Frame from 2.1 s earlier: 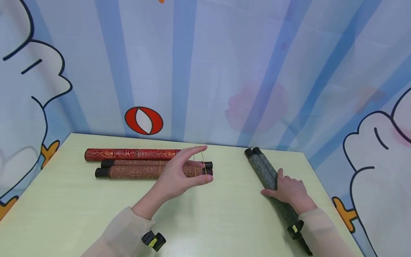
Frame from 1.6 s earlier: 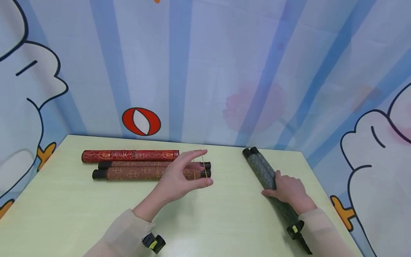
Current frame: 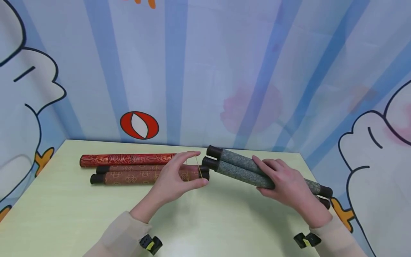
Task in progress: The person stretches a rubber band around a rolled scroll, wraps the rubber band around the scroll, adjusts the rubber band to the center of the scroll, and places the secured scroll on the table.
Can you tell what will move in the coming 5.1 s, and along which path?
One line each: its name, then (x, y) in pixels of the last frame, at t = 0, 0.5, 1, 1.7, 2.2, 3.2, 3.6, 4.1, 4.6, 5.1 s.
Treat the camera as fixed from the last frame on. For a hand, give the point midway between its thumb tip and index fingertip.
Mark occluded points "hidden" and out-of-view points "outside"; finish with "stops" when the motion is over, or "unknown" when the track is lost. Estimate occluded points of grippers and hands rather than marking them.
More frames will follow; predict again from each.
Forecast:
gray-green rolled scroll: (266, 177) (257, 179) (250, 180) (246, 181) (245, 182) (245, 178) (244, 177) (244, 176) (243, 174) (242, 171)
thin yellow rubber band: (198, 168) (197, 167) (198, 168) (200, 176) (198, 178) (207, 172) (207, 170) (206, 168) (206, 166) (208, 168)
left hand: (204, 163) (202, 163) (203, 164) (204, 172) (202, 173) (200, 168) (205, 168) (201, 165) (204, 169) (206, 181)
right hand: (251, 170) (245, 172) (238, 176) (234, 177) (234, 178) (230, 172) (228, 170) (228, 169) (227, 167) (228, 164)

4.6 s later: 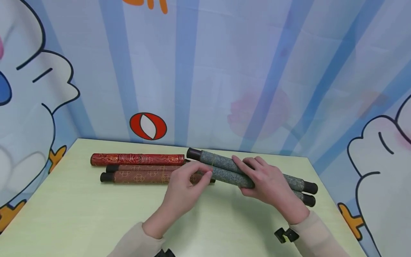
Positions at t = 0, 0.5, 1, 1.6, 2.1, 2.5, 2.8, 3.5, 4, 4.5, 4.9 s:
gray-green rolled scroll: (249, 176) (248, 173) (249, 167) (249, 165) (250, 162) (248, 166) (244, 168) (240, 168) (237, 167) (236, 169) (237, 172)
thin yellow rubber band: (213, 167) (215, 170) (213, 161) (214, 158) (215, 155) (215, 154) (211, 153) (209, 157) (207, 161) (204, 166) (204, 171)
left hand: (211, 170) (213, 182) (208, 171) (206, 171) (203, 168) (204, 166) (201, 158) (198, 154) (196, 158) (195, 164) (196, 170)
right hand: (233, 169) (234, 166) (236, 161) (236, 158) (235, 157) (234, 159) (231, 161) (228, 164) (228, 164) (227, 166) (227, 171)

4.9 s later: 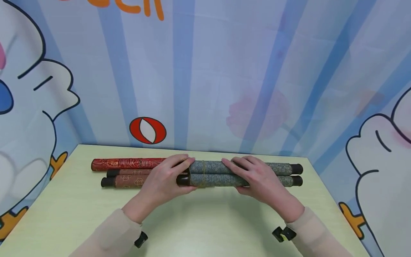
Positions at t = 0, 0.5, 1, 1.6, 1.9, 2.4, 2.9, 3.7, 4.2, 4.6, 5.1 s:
gray-green rolled scroll: (236, 173) (238, 178) (239, 178) (239, 176) (239, 175) (239, 171) (238, 168) (239, 167) (236, 166) (238, 166) (233, 165)
thin yellow rubber band: (204, 173) (205, 179) (204, 180) (204, 177) (204, 173) (203, 168) (201, 165) stops
left hand: (196, 172) (197, 178) (197, 179) (198, 176) (197, 171) (199, 166) (198, 163) (199, 161) stops
right hand: (227, 172) (227, 176) (227, 176) (226, 175) (225, 172) (224, 168) (223, 165) (223, 165) (222, 165) stops

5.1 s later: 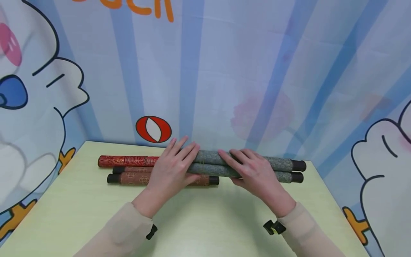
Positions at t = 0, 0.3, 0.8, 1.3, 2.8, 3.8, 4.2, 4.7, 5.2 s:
gray-green rolled scroll: (237, 166) (239, 166) (236, 166) (238, 168) (234, 166) (223, 163) (220, 162) stops
thin yellow rubber band: (204, 163) (205, 164) (204, 164) (206, 165) (206, 165) (192, 162) (189, 161) stops
left hand: (200, 160) (200, 160) (204, 161) (201, 162) (207, 162) (196, 160) (193, 158) (188, 157) (188, 155)
right hand: (223, 164) (224, 164) (222, 165) (223, 166) (221, 164) (230, 164) (237, 163) stops

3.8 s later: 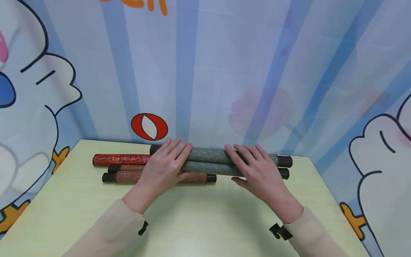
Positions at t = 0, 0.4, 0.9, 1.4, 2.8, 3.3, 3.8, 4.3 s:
gray-green rolled scroll: (220, 161) (217, 160) (215, 159) (216, 158) (213, 160) (215, 161) (212, 160) (209, 161)
left hand: (192, 158) (189, 156) (184, 155) (185, 154) (191, 156) (192, 156) stops

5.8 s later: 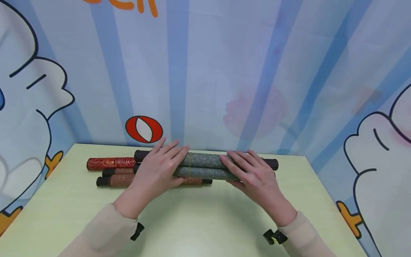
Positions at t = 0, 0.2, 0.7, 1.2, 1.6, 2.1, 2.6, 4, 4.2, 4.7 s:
gray-green rolled scroll: (205, 166) (204, 167) (202, 166) (199, 165) (198, 166) (194, 167) (197, 167) (193, 168) (193, 172) (186, 181)
thin yellow rubber band: (191, 165) (190, 166) (193, 165) (192, 166) (192, 165) (192, 168) (196, 167) (194, 170) (195, 173) (189, 181)
left hand: (188, 161) (191, 163) (192, 163) (197, 162) (189, 163) (197, 164) (195, 164) (199, 166) (197, 167) (184, 173)
right hand: (223, 166) (222, 167) (220, 166) (218, 166) (216, 166) (214, 167) (216, 168) (212, 169) (211, 172) (205, 181)

